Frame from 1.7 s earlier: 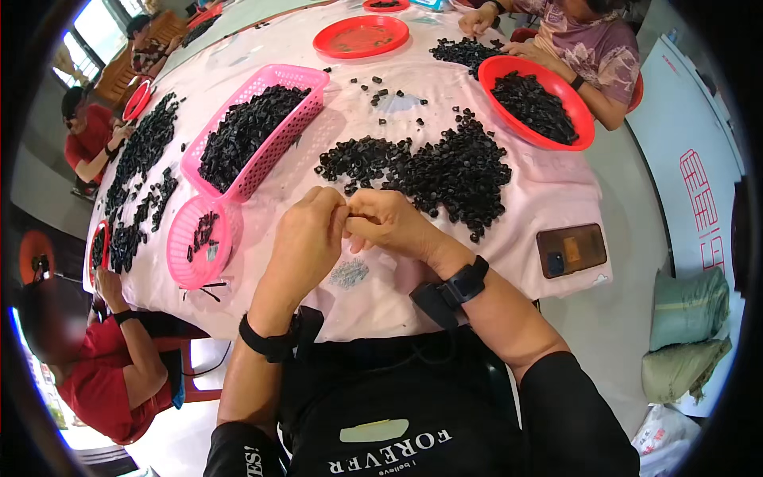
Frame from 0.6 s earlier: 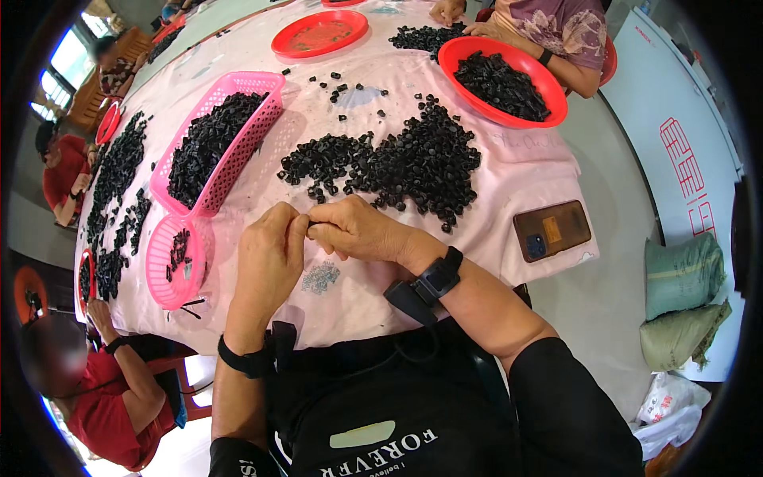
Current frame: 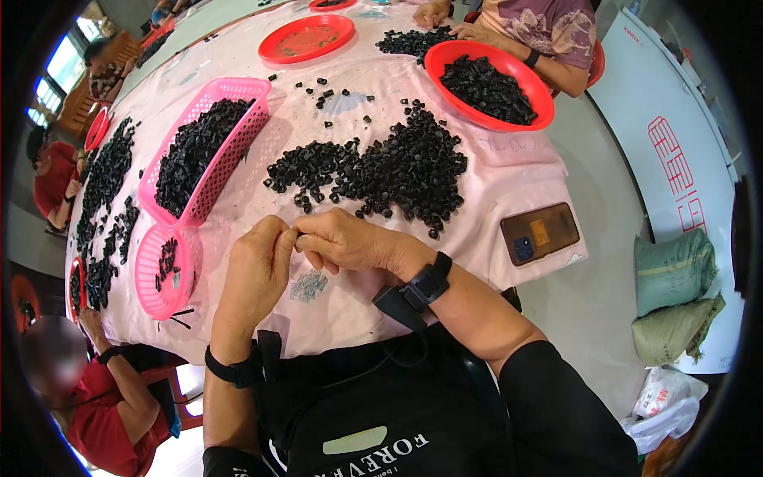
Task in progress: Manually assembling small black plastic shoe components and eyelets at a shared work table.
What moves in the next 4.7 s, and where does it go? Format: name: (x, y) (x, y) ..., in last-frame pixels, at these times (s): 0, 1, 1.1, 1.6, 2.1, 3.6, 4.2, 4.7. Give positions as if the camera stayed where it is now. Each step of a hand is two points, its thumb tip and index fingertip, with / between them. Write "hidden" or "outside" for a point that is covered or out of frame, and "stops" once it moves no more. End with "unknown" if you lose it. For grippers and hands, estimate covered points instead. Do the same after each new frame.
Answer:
small black plastic buckle piece: (296, 233) (298, 233) (297, 235) (303, 230) (303, 231) (297, 237) (299, 248) (299, 250)
left hand: (291, 233)/(284, 241) (290, 230)/(283, 246) (289, 230)/(282, 247) (295, 224)/(292, 243) (295, 226)/(293, 244) (293, 244)/(292, 241) (292, 256)/(286, 260) (288, 252)/(284, 259)
right hand: (299, 243)/(305, 254) (296, 244)/(303, 241) (296, 244)/(304, 240) (301, 239)/(311, 236) (302, 232)/(321, 255) (300, 242)/(320, 260) (300, 259)/(313, 271) (299, 260)/(304, 270)

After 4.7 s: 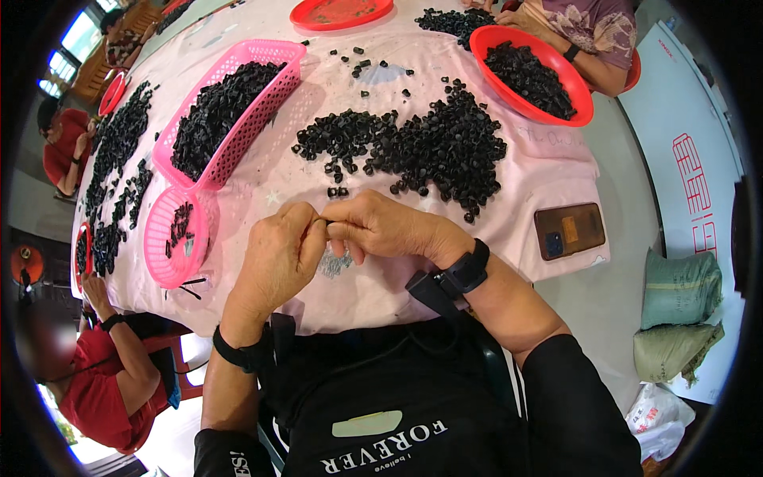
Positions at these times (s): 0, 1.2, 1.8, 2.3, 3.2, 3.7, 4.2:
small black plastic buckle piece: (327, 222) (332, 212) (333, 220) (342, 217) (354, 214) (361, 219) (367, 215)
left hand: (315, 223)/(309, 230) (326, 212)/(314, 231) (325, 213)/(314, 239) (332, 203)/(331, 229) (345, 199)/(351, 223) (361, 232)/(361, 209) (368, 225)/(355, 223)
right hand: (326, 233)/(330, 244) (330, 226)/(330, 224) (333, 236)/(334, 248) (336, 227)/(343, 222) (356, 211)/(366, 239) (368, 209)/(370, 240) (371, 201)/(383, 242)

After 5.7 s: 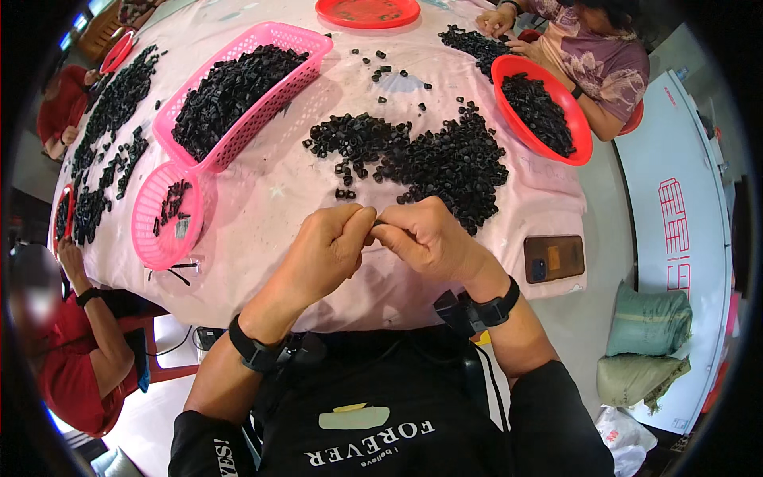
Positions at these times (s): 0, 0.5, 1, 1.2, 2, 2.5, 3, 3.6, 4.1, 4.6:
small black plastic buckle piece: (377, 223) (386, 217) (388, 203) (383, 212) (289, 188) (281, 187) (272, 186) stops
handful of black plastic pieces: hidden hidden hidden hidden hidden hidden hidden (403, 168) (392, 176) (389, 187)
left hand: (369, 213)/(365, 240) (377, 205)/(372, 223) (377, 212)/(382, 193) (374, 219)/(379, 202) (284, 200)/(282, 192) (309, 195)/(309, 180) (362, 185)/(370, 166) (374, 165)/(390, 151) (372, 161)/(376, 157) (367, 192)/(372, 173)
right hand: (375, 234)/(384, 238) (393, 207)/(394, 243) (399, 193)/(394, 231) (394, 201)/(394, 238) (390, 183)/(390, 201) (428, 134)/(409, 147) (464, 127)/(437, 123) (463, 133)/(436, 114) (468, 149)/(415, 104) (451, 161)/(404, 109)

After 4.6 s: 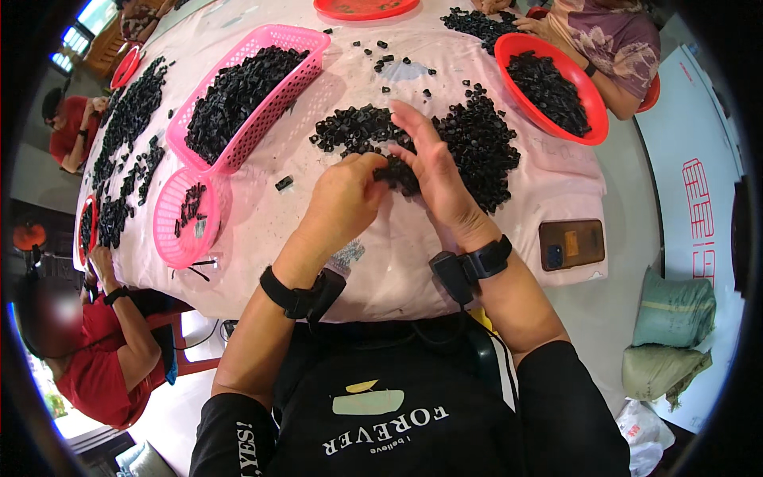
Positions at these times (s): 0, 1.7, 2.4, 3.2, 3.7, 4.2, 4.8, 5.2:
left hand: (377, 182)/(380, 164) (360, 186)/(363, 190) (359, 189)/(364, 189) (362, 187)/(364, 188) (361, 180)/(364, 178) (349, 144)/(356, 134) (346, 155)/(349, 144) (348, 150)/(352, 136)
right hand: (449, 147)/(405, 98) (370, 185)/(370, 160) (369, 191)/(369, 176) (374, 204)/(370, 215) (385, 187)/(382, 184) (374, 210)/(372, 206) (386, 169)/(379, 172) (374, 194)/(364, 192)

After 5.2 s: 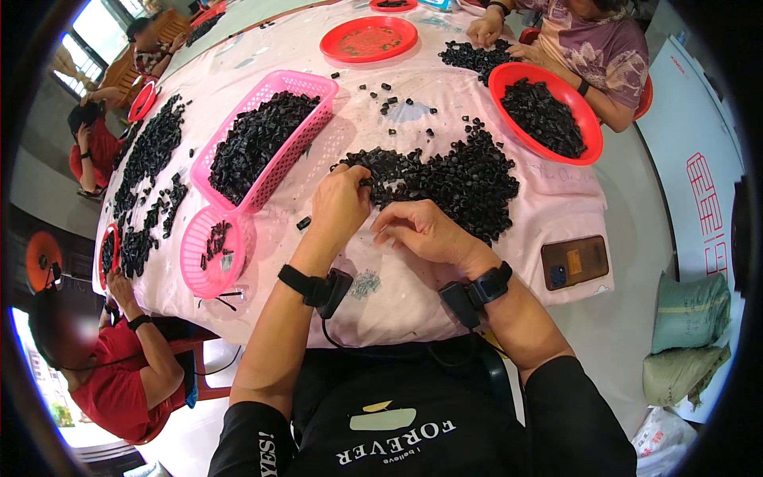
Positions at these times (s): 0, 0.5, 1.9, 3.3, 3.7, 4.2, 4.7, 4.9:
small black plastic buckle piece: (364, 182) (382, 211) (418, 176) (390, 206) (389, 208) (389, 204) (373, 203) (382, 198)
left hand: (361, 189)/(364, 177) (373, 210)/(374, 211) (347, 210)/(353, 203) (340, 235)/(343, 234) (350, 275)/(353, 275) (354, 252)/(354, 245) (344, 260)/(345, 256) (345, 263)/(346, 259)
right hand: (386, 230)/(377, 229) (388, 218)/(381, 203) (413, 180)/(409, 180) (388, 212)/(386, 213) (387, 215)/(383, 217) (386, 212)/(381, 213) (370, 213)/(366, 208) (379, 209)/(373, 203)

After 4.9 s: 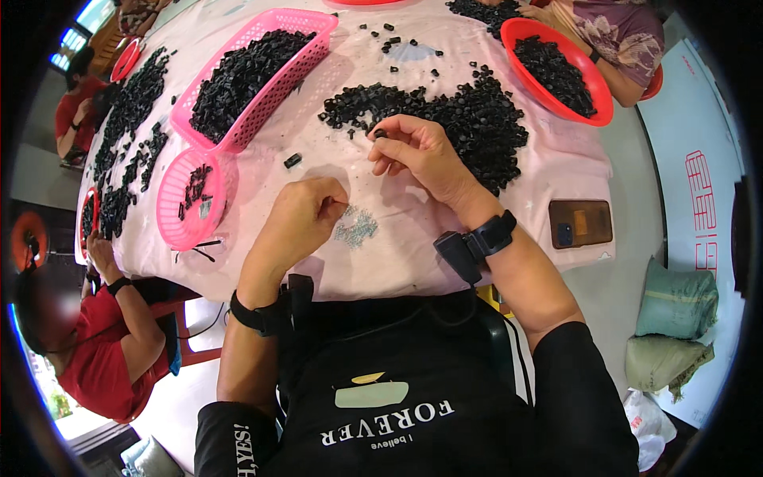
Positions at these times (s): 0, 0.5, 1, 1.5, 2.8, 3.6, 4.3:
small black plastic buckle piece: (380, 134) (383, 133) (382, 139) (386, 124) (368, 144) (364, 154) (365, 153)
tiny metal pin: hidden hidden hidden (339, 199) (344, 164) (352, 153) hidden
left hand: (336, 206)/(337, 202) (340, 213)/(346, 207) (336, 218)/(339, 212) (331, 201)/(331, 193) (335, 173)/(335, 166) (347, 157)/(347, 151) (353, 147)/(350, 150)
right hand: (376, 146)/(370, 139) (381, 142)/(373, 140) (381, 147)/(372, 145) (388, 128)/(376, 130) (364, 153)/(358, 150) (362, 164)/(351, 156) (363, 164)/(354, 158)

